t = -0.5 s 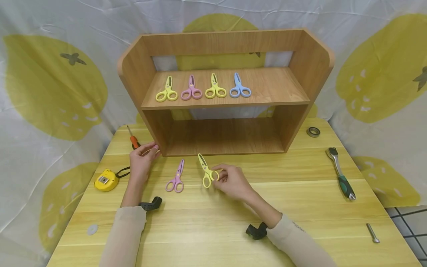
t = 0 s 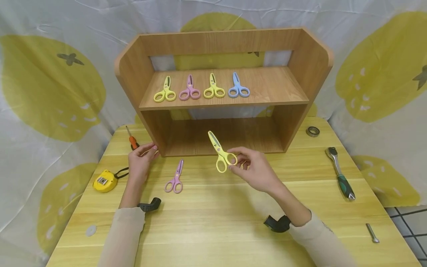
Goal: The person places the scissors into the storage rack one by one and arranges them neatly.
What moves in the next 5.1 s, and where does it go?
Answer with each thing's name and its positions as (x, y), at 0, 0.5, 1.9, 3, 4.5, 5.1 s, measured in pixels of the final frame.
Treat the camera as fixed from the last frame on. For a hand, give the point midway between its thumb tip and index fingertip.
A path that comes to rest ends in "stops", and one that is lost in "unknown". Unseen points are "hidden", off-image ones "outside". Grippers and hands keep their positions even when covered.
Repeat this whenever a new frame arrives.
yellow scissors: (222, 154) (259, 108) (262, 88) stops
right hand: (224, 161) (262, 118) (261, 91) (258, 112) (181, 179) (174, 185)

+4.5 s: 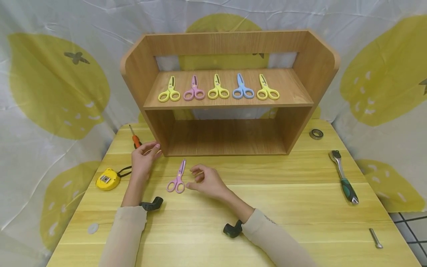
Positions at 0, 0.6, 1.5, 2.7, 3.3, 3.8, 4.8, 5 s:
pink scissors: (179, 178) (179, 178) (180, 176) (195, 171) (224, 143) (267, 106) (289, 86) (289, 88)
right hand: (184, 179) (176, 184) (178, 186) (198, 177) (231, 152) (276, 114) (295, 91) (295, 90)

